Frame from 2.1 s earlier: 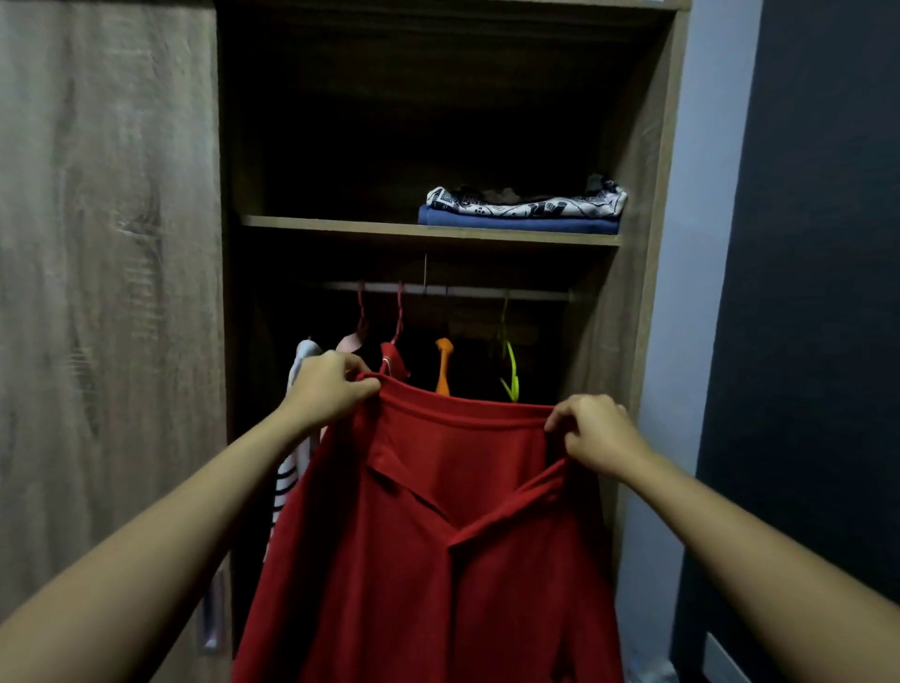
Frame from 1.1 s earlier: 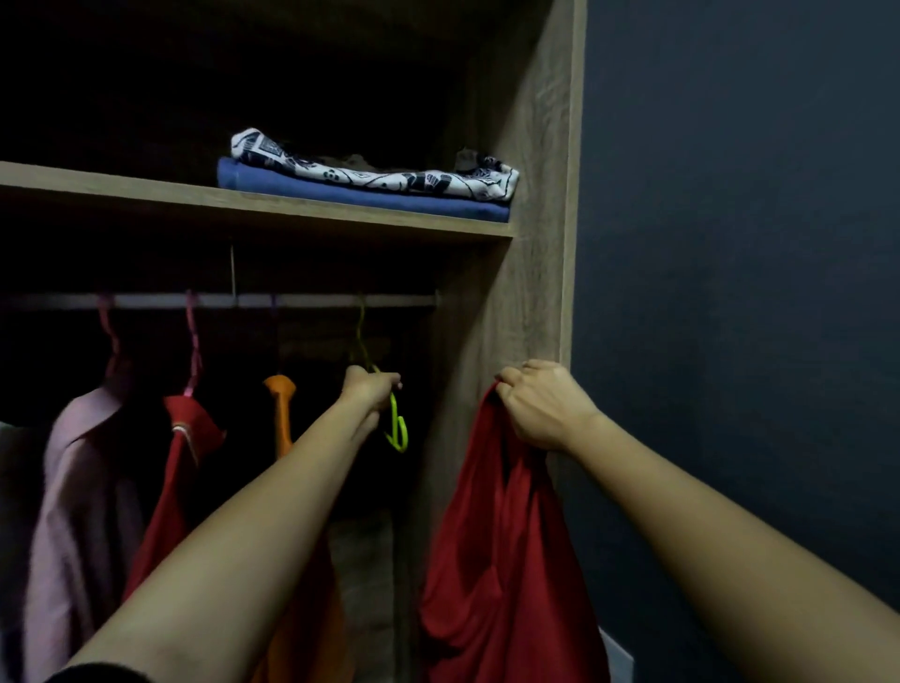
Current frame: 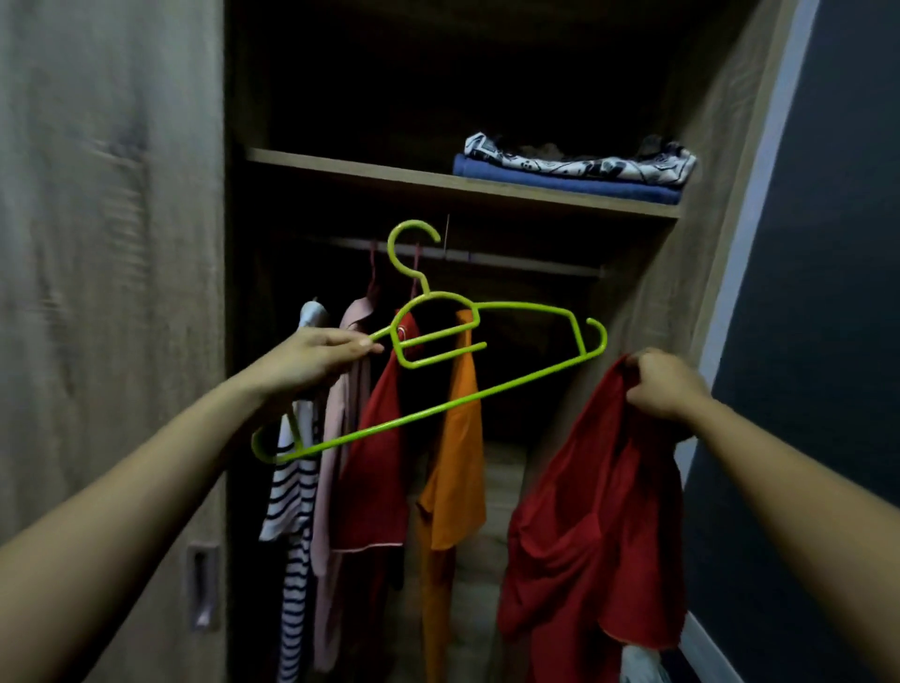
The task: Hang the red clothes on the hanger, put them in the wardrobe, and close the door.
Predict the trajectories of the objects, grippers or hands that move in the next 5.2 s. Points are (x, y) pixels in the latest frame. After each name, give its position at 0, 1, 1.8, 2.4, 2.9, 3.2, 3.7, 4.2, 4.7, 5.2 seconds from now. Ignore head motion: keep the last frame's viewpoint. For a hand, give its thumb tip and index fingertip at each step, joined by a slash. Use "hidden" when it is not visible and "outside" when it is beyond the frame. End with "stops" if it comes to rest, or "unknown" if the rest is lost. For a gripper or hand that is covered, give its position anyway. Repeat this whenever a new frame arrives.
red polo shirt with orange trim: (598, 535) (761, 682) outside (548, 658) (513, 658) (493, 620) (487, 595) (535, 537) (538, 431) (522, 383)
lime green plastic hanger: (436, 352) (583, 428) (617, 495) (547, 451) (524, 437) (482, 402) (478, 368) (563, 357) (551, 323) (530, 281)
orange shirt: (454, 472) (454, 472) (454, 472) (454, 472) (454, 472) (454, 472) (454, 472) (454, 472) (458, 435) (479, 397)
left hand: (371, 340)/(386, 352) (597, 607)/(589, 568) (543, 542)/(538, 485) (447, 441)/(434, 420) (404, 424)/(422, 419) (365, 401)/(373, 384) (365, 364)/(365, 353) (532, 401)/(504, 406) (484, 327)/(444, 322) (499, 347)/(480, 315)
right hand: (634, 393)/(624, 376) (619, 380)/(641, 383) (645, 462)/(662, 482) (650, 454)/(645, 478) (631, 441)/(605, 460) (663, 462)/(638, 476) (604, 437)/(595, 411) (524, 363)/(520, 380) (531, 364)/(535, 347) (522, 313)/(520, 307)

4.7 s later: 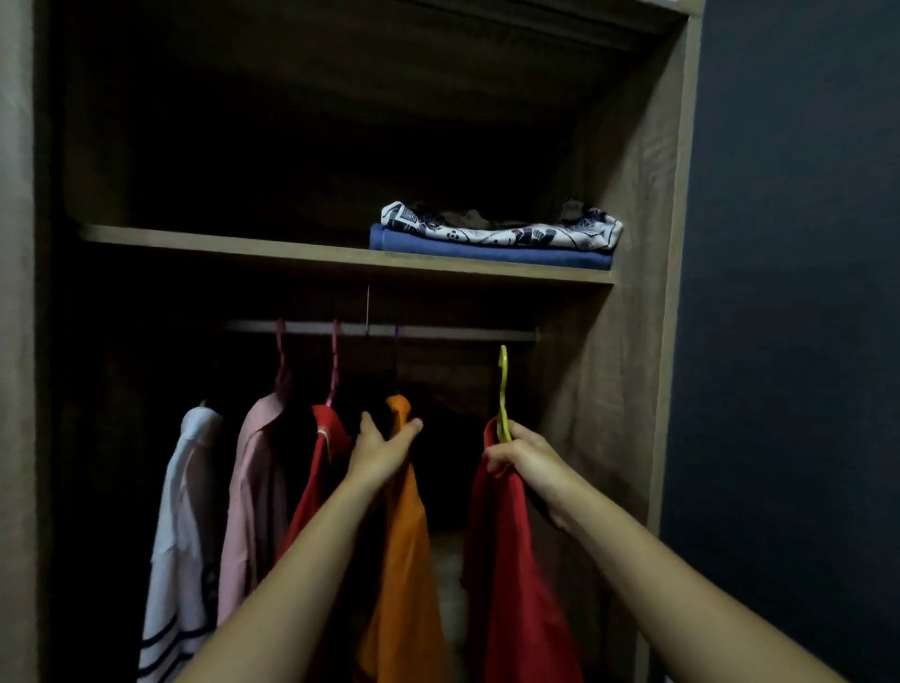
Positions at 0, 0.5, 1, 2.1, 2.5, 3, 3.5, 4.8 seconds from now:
red polo shirt with orange trim: (513, 577) (478, 494) (482, 506) (453, 536) (453, 536) (453, 536) (472, 545) (506, 559)
lime green plastic hanger: (503, 415) (477, 364) (469, 378) stops
wooden sliding wardrobe door: (17, 366) (17, 366) (17, 366) (17, 366) (17, 366) (17, 366) (17, 366) outside
orange shirt: (404, 563) (418, 501) (418, 486) (355, 563) (355, 563) (355, 563) (400, 562) (392, 582)
pale pink shirt: (253, 507) (253, 507) (253, 507) (266, 603) (282, 599) (265, 574) stops
red shirt with white trim: (318, 472) (318, 472) (318, 472) (318, 472) (336, 576) (306, 577) stops
left hand: (422, 420)/(373, 414) (442, 440)/(415, 400) (444, 446)/(421, 401) (274, 448)/(245, 415) (270, 516)/(258, 479) outside/(244, 638) (420, 546)/(402, 521) outside
right hand: (486, 467)/(486, 442) (464, 396)/(461, 389) (464, 400)/(461, 413) (331, 446)/(365, 401) (364, 514)/(379, 451) (387, 654)/(409, 633) (497, 566)/(513, 548) outside

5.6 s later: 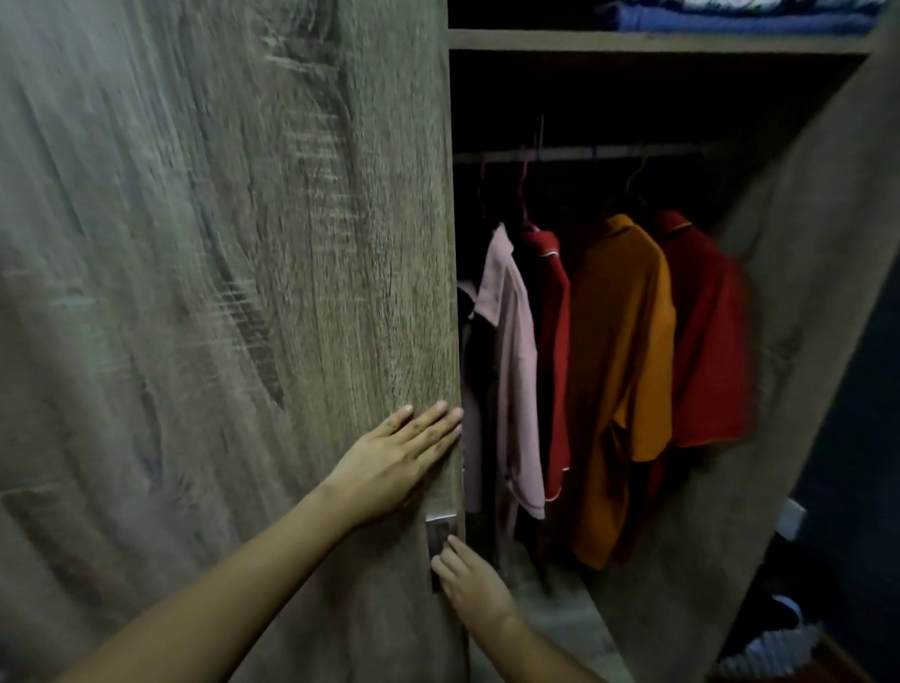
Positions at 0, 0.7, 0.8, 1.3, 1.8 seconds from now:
wooden sliding wardrobe door: (232, 366) (509, 333) (558, 333) (658, 343) (665, 335)
left hand: (423, 466)/(452, 420) (657, 405)/(679, 356) (696, 402)/(717, 351) (790, 387)/(808, 339) (789, 387)/(812, 339)
right hand: (436, 601)/(409, 573) (676, 557)/(643, 521) (709, 549)/(676, 514) (791, 534)/(755, 497) (814, 545)/(779, 495)

